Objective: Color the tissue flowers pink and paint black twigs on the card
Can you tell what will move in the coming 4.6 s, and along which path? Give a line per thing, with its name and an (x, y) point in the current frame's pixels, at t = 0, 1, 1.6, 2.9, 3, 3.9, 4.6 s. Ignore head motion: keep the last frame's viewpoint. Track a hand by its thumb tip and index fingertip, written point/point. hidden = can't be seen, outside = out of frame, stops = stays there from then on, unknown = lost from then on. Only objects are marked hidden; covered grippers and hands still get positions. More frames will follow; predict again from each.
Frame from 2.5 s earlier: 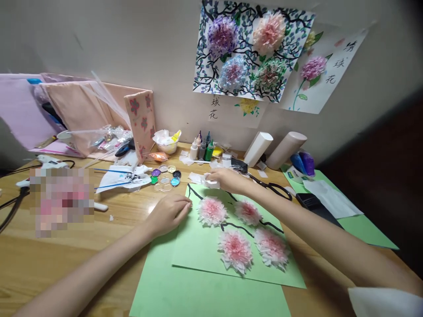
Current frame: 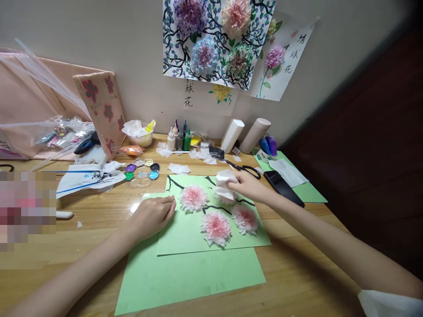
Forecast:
crumpled white tissue: (225, 185) (246, 181) (228, 193) (170, 230) (170, 214) (192, 193) (198, 192)
left hand: (175, 207)/(176, 209) (175, 207)/(177, 205) (185, 218)/(191, 215) (157, 236)/(159, 239) unknown
right hand: (229, 185)/(229, 192) (246, 187)/(247, 189) (234, 195)/(225, 199) (174, 221)/(173, 222) (174, 211)/(174, 212) (191, 199)/(188, 197) (208, 190)/(202, 190)

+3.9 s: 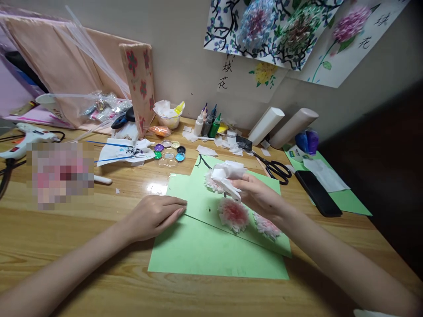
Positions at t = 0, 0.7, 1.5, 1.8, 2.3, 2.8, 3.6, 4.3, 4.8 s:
crumpled white tissue: (227, 177) (240, 175) (228, 174) (231, 172) (239, 172) (235, 168) (239, 174) (212, 205) (211, 206)
left hand: (180, 211)/(189, 210) (240, 181)/(230, 174) (237, 170)/(244, 167) (235, 162)/(240, 166) (241, 171)/(238, 167) (238, 160)/(240, 163) (248, 174)/(242, 174) (192, 202)/(188, 214) (192, 202)/(187, 213)
right hand: (226, 183)/(221, 181) (253, 175)/(243, 174) (245, 185)/(230, 176) (246, 188)/(230, 175) (254, 171)/(252, 170) (259, 181)/(245, 175) (247, 183)/(245, 179) (220, 199)/(216, 205) (220, 197)/(219, 203)

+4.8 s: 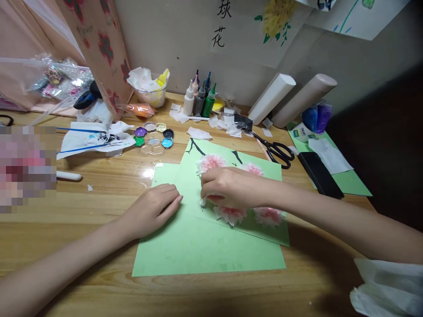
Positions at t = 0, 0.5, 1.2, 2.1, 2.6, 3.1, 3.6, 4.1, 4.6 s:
crumpled white tissue: (203, 202) (201, 177) (239, 168) (285, 169) (273, 172) (290, 178) (300, 167) (282, 158) (275, 163)
left hand: (180, 198)/(175, 210) (180, 198)/(175, 209) (181, 198)/(176, 212) (245, 167)/(239, 173) (203, 180)/(197, 194) (205, 181)/(199, 191) (206, 182)/(200, 191) (202, 180)/(194, 192) (206, 179)/(197, 193)
right hand: (213, 190)/(212, 197) (210, 183)/(209, 190) (246, 171)/(237, 166) (284, 177)/(280, 169) (276, 176)/(270, 171) (299, 179)/(293, 176) (300, 174)/(301, 176) (284, 162)/(286, 163) (281, 166)/(278, 166)

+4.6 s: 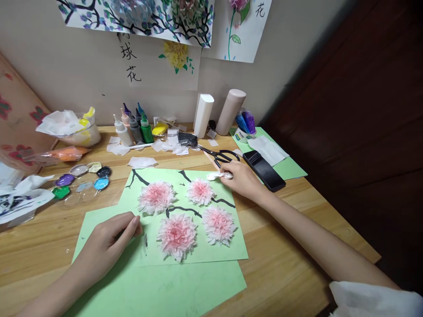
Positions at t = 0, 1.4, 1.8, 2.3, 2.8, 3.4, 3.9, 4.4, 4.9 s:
crumpled white tissue: (219, 175) (246, 208) (252, 223) (251, 217) (247, 248) (225, 266) (194, 256) (197, 236) (203, 219)
left hand: (140, 220)/(136, 238) (209, 210)/(196, 223) (208, 210)/(196, 221) (208, 211)/(196, 223) (208, 211)/(195, 222) (174, 300)/(186, 281) (159, 292)/(175, 278) (156, 294)/(175, 278) (155, 293)/(174, 278)
right hand: (224, 177)/(222, 178) (254, 209)/(258, 212) (262, 223)/(263, 226) (258, 218)/(262, 222) (253, 242)/(257, 249) (237, 261)/(240, 268) (207, 251)/(207, 261) (207, 238)/(203, 247) (206, 222)/(203, 223)

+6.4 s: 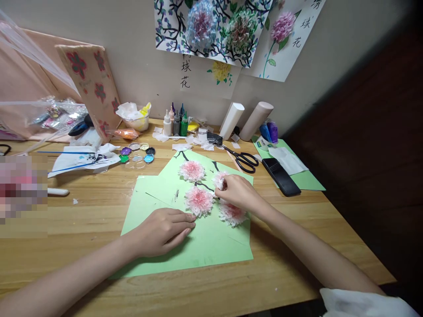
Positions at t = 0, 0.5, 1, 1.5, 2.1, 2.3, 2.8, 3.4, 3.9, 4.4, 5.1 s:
crumpled white tissue: (220, 185) (228, 198) (218, 188) (225, 199) (265, 178) (268, 178) (264, 186) hidden hidden hidden hidden
green card with pink tissue flowers: (203, 193) (203, 193) (203, 193) (203, 193) (203, 193) (205, 191) (210, 185) stops
left hand: (188, 232)/(199, 229) (188, 231)/(199, 229) (188, 231)/(199, 229) (186, 232)/(199, 229) (207, 258)/(224, 244) (218, 253)/(232, 242) (224, 244)/(238, 233) outside/(8, 305) unknown
right hand: (220, 188)/(226, 192) (228, 199)/(229, 199) (218, 192)/(220, 194) (227, 198)/(227, 200) (265, 178)/(260, 176) (266, 179)/(262, 177) (260, 189)/(260, 186) outside/(9, 307) unknown

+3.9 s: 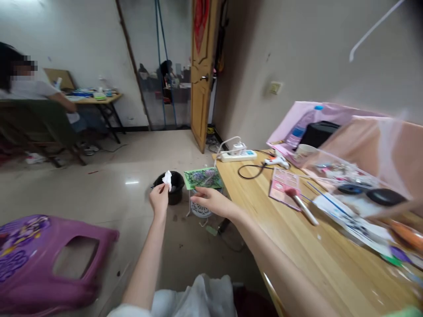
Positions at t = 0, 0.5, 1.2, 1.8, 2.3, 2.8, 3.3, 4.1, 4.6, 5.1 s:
crumpled white tissue: (167, 180) (150, 204) hidden hidden hidden hidden hidden hidden hidden hidden
right hand: (191, 197)/(190, 193) (207, 185)/(202, 191) unknown

